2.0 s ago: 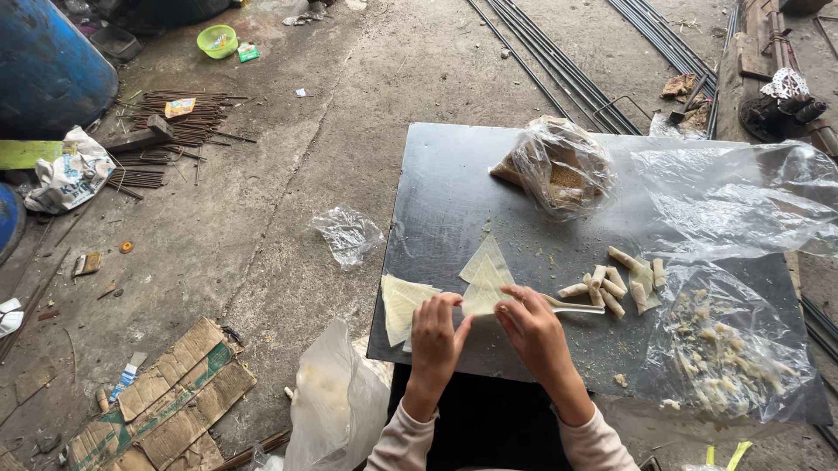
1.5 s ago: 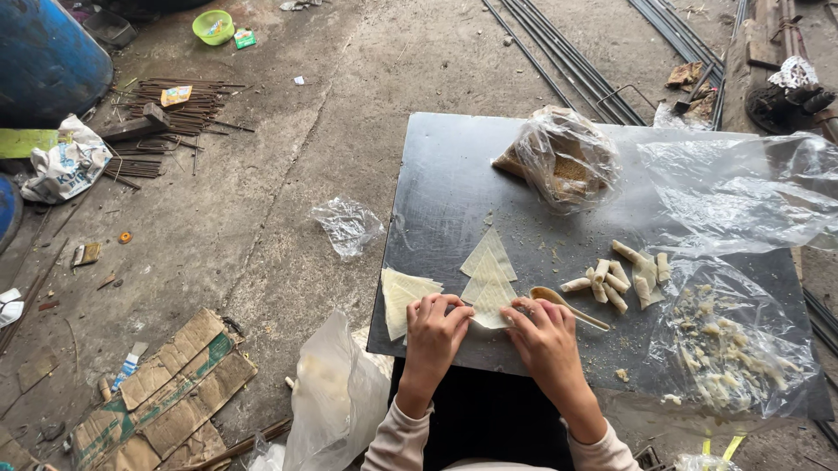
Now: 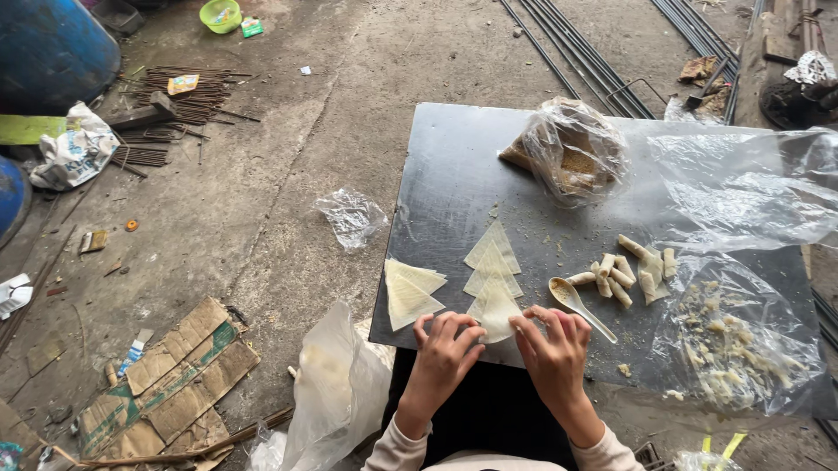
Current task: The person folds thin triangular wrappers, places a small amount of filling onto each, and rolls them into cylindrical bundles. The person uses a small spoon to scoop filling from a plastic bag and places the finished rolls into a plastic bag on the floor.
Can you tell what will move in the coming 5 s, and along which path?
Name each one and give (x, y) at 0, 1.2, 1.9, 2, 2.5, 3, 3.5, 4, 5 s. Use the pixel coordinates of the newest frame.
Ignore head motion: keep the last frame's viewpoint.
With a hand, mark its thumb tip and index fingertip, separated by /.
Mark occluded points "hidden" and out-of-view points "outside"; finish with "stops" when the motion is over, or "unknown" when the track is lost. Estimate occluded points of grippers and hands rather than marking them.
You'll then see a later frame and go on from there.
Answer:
thin triangular wrapper: (495, 314) (503, 331) stops
left hand: (481, 350)/(481, 331) (489, 356)/(486, 341) (516, 349)/(520, 337) (513, 349)/(517, 337) (493, 346)/(496, 335) (483, 346)/(485, 336) (483, 345)/(484, 336) (482, 346)/(482, 337) (479, 351)/(479, 343)
right hand: (517, 332)/(514, 318) (591, 348)/(589, 327) (761, 381)/(764, 364) (745, 373)/(748, 355) (645, 315)/(654, 300) (659, 299)/(662, 285) (674, 260)/(685, 259) (641, 283)/(643, 253) (617, 261)/(615, 239)

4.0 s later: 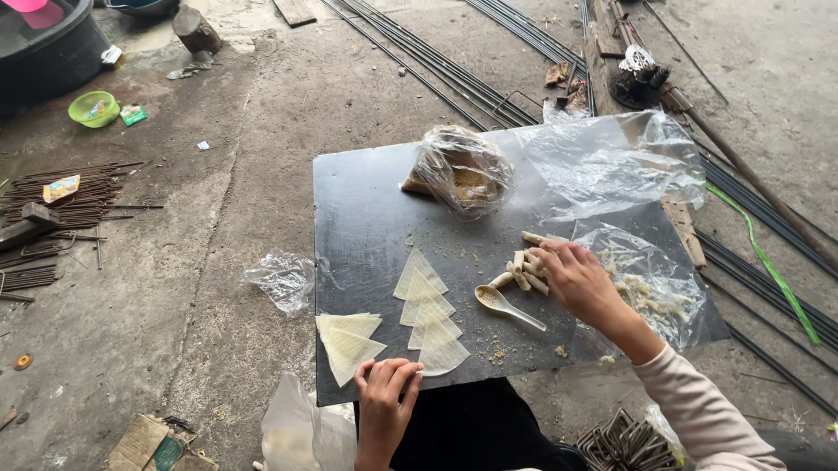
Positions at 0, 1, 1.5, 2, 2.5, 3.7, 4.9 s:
bunch of finished rolls: (529, 266) (528, 254) (590, 252) (624, 309) (653, 353) (301, 419) (300, 422)
translucent plastic bag of rolls: (305, 427) (305, 427) (305, 427) (305, 427) (305, 427) (305, 427) (282, 451)
left hand: (419, 376)/(416, 367) (415, 383)/(413, 375) (519, 287)/(517, 265) (560, 283)/(565, 272) (557, 307)/(563, 272) (288, 439)/(281, 426) outside/(251, 443)
right hand: (542, 274)/(536, 248) (518, 260)/(510, 241) (581, 253)/(581, 225) (638, 301)/(633, 280) (652, 348)/(679, 337) (311, 402)/(300, 415) (291, 398)/(282, 405)

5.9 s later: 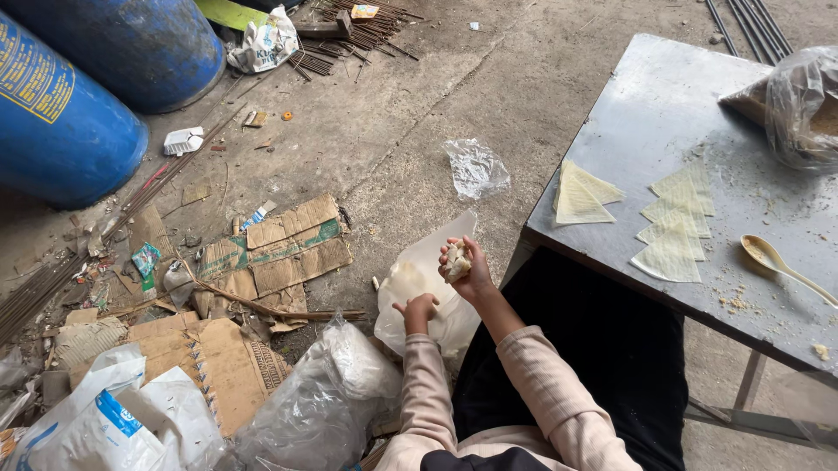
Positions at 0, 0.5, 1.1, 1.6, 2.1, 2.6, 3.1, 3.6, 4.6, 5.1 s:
bunch of finished rolls: (456, 262) (457, 264) (439, 289) (428, 300) hidden hidden hidden hidden hidden hidden
translucent plastic bag of rolls: (422, 290) (420, 299) (422, 303) (413, 299) (414, 295) (452, 293) stops
left hand: (437, 313)/(438, 300) (444, 329)/(442, 323) (384, 276)/(383, 280) (361, 275)/(358, 279) (356, 276)/(355, 280) (354, 266)/(354, 265) (647, 319)/(656, 314) outside outside (680, 229)/(683, 208)
right hand: (465, 235)/(451, 239) (464, 236)/(449, 240) (433, 264)/(425, 270) (420, 277)/(408, 277) (420, 283)/(413, 265) (523, 352)/(514, 343) outside outside outside outside/(812, 336)

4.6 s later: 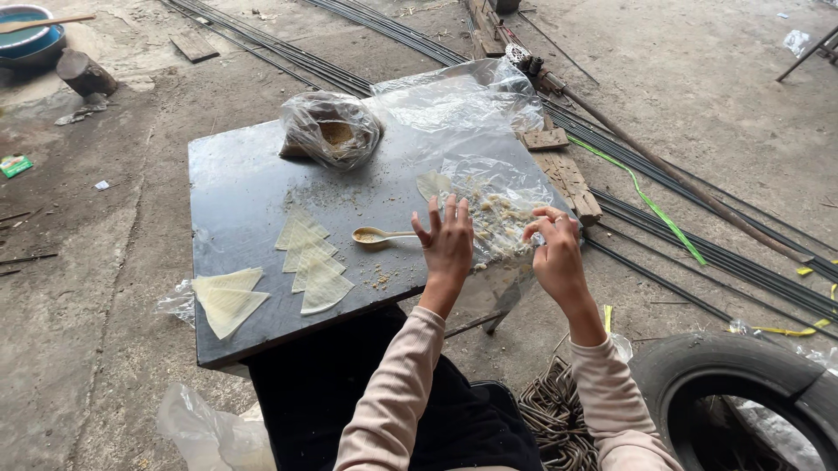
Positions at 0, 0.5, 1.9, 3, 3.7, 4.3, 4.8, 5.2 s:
clear plastic bag with pale filling: (500, 212) (488, 204) (488, 204) (488, 204) (488, 204) (492, 198) (492, 192) (496, 206)
left hand: (471, 222)/(463, 201) (308, 268)/(298, 253) (327, 267)/(290, 237) (322, 263)/(296, 236) (314, 262)/(298, 243) (486, 203)/(497, 185) (484, 204)/(490, 204) (491, 202)/(491, 194)
right hand: (548, 250)/(528, 239) (440, 279)/(413, 280) (353, 231)/(311, 213) (350, 231)/(305, 227) (542, 212)/(514, 194) (527, 209)/(495, 202) (528, 212)/(506, 211) (538, 211)/(513, 207)

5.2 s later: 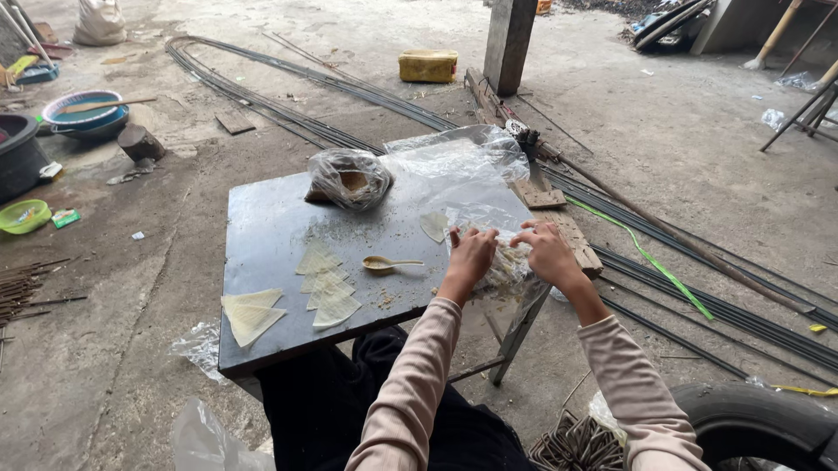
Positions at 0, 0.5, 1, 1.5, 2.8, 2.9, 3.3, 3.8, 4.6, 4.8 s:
left hand: (494, 243)/(494, 237) (488, 245)/(491, 242) (378, 248)/(380, 237) (322, 281)/(313, 263) (322, 282)/(314, 265) (321, 282)/(312, 264) stops
right hand: (537, 251)/(514, 248) (533, 257)/(527, 260) (485, 263)/(458, 261) (360, 262)/(327, 254) (351, 238)/(319, 221) (356, 239)/(322, 223) (342, 235)/(322, 224) (336, 234)/(311, 225) (344, 226)/(326, 215) (347, 228)/(307, 223)

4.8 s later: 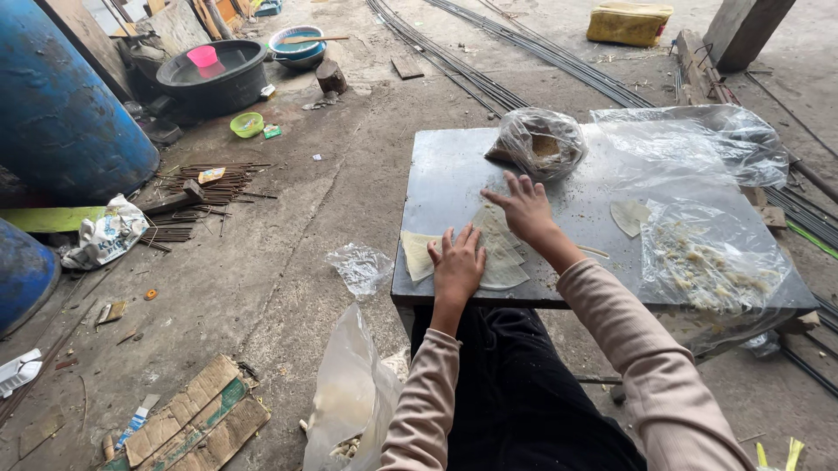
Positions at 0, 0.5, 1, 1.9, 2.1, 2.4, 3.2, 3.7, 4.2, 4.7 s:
small plastic spoon: (589, 250) (589, 250) (567, 243) (543, 147) (544, 145) (545, 142) (515, 232) (530, 265) stops
left hand: (484, 250)/(476, 228) (485, 245)/(478, 227) (493, 296)/(495, 281) (491, 275)/(490, 272) (492, 277)/(491, 272) (489, 280)/(493, 271) (494, 279)/(493, 276) stops
right hand: (521, 203)/(482, 189) (515, 198)/(490, 181) (574, 262)/(588, 252) (553, 149)/(565, 160) (559, 144)/(573, 152) (567, 139)/(575, 140) (534, 241)/(547, 245) (544, 269)/(551, 266) stops

